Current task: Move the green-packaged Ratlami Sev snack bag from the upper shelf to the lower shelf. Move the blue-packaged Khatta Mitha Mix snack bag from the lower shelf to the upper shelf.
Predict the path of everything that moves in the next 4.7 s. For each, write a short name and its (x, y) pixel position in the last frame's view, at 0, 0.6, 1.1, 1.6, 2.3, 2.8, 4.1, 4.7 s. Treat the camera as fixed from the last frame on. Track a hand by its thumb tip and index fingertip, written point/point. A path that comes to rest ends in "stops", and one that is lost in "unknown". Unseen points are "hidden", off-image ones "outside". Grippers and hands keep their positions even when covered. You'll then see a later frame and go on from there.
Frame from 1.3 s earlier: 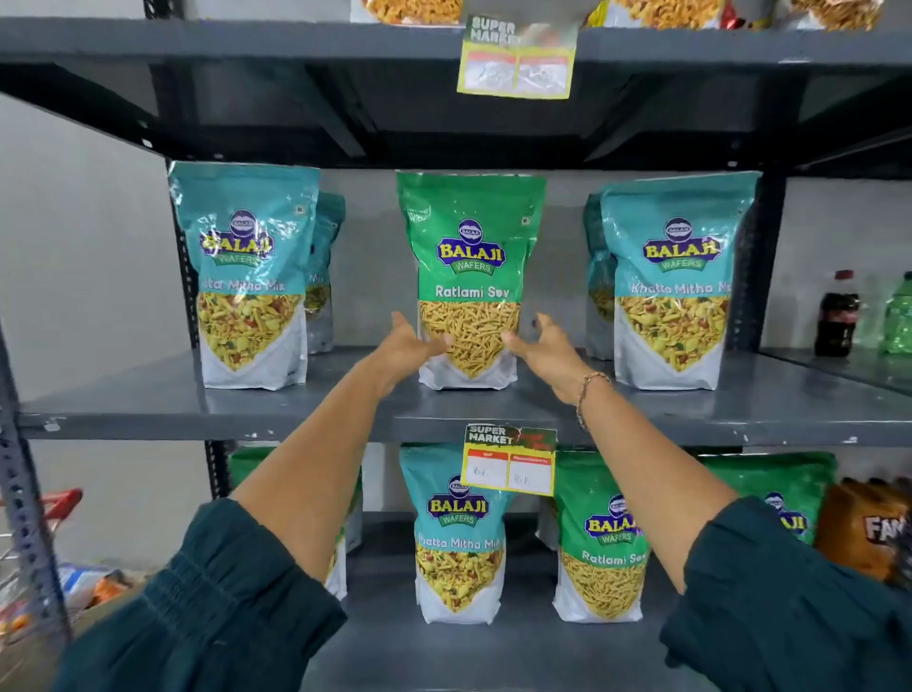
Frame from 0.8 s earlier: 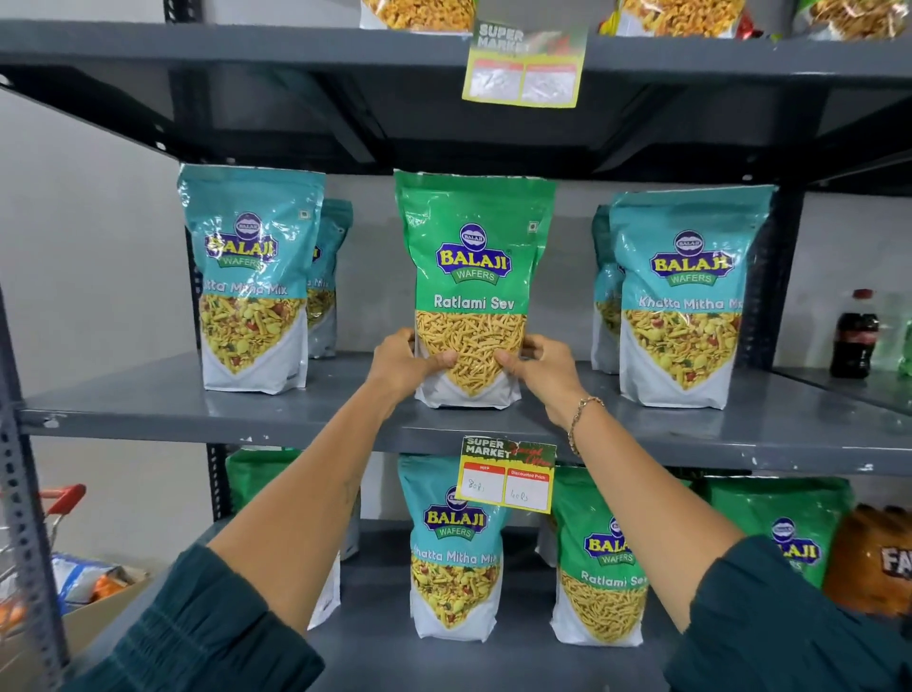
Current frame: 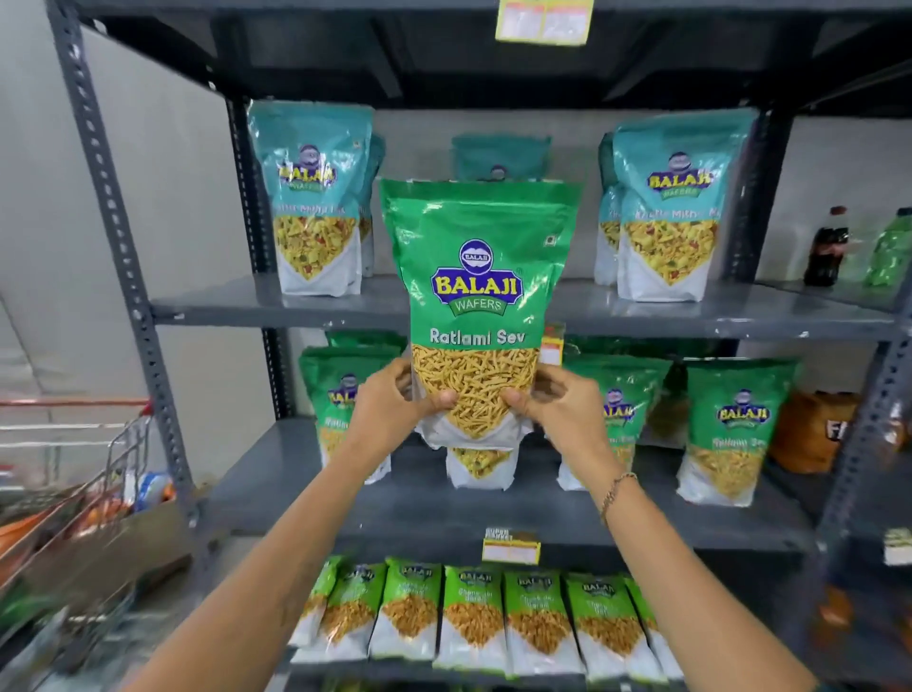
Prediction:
green Balaji Ratlami Sev snack bag: (477, 311) (419, 426) (396, 430) stops
blue Balaji Khatta Mitha Mix snack bag: (482, 465) (482, 465) (482, 465) (482, 465) (475, 434) (510, 454) (511, 196) (508, 207)
left hand: (463, 398)/(434, 371) (411, 486)/(381, 457) (391, 481)/(365, 453) (389, 464)/(363, 454) (456, 454)/(445, 437) (491, 480)/(480, 467) (470, 271)/(453, 260) (482, 260)/(473, 252)
right hand: (501, 393)/(513, 368) (440, 484)/(455, 463) (419, 478)/(429, 460) (440, 476)/(446, 464) (494, 462)/(508, 451) (528, 485)/(539, 477) (527, 278)/(536, 262) (522, 264)/(528, 251)

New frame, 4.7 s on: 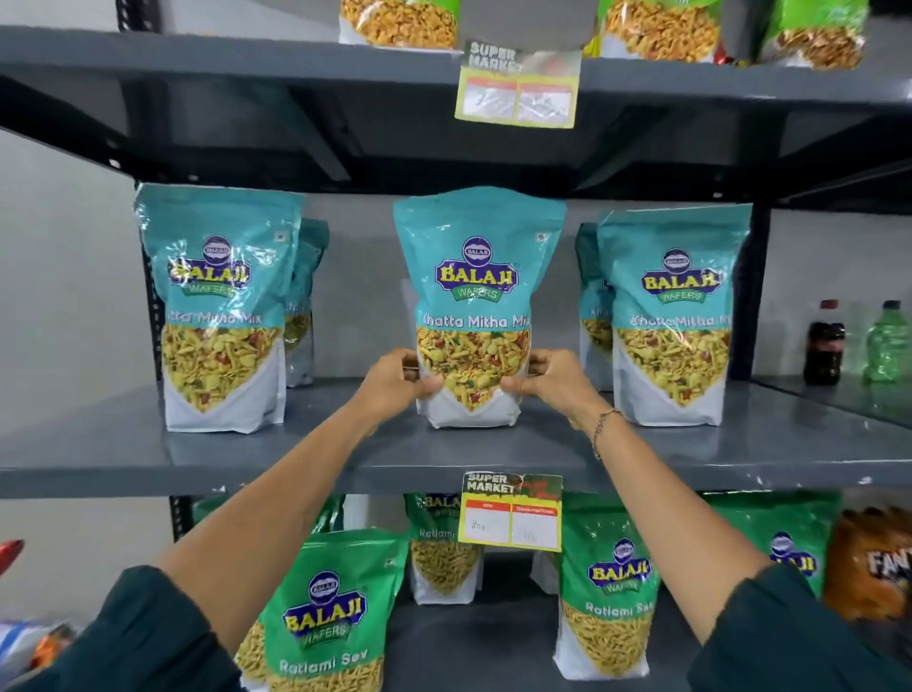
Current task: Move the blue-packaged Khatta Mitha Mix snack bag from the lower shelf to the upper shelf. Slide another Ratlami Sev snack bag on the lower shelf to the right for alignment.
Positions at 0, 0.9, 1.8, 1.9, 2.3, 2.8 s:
green Balaji Ratlami Sev snack bag: (328, 625) (328, 625) (328, 625) (326, 622) (392, 598) (451, 575)
blue Balaji Khatta Mitha Mix snack bag: (476, 307) (472, 414) stops
left hand: (446, 381)/(433, 369) (422, 372)/(424, 379) outside/(239, 684) outside/(262, 674) outside/(339, 686) (430, 656)/(412, 627)
right hand: (498, 387)/(504, 367) (510, 385)/(501, 379) outside/(388, 679) outside/(380, 666) outside/(434, 646) (475, 664)/(483, 626)

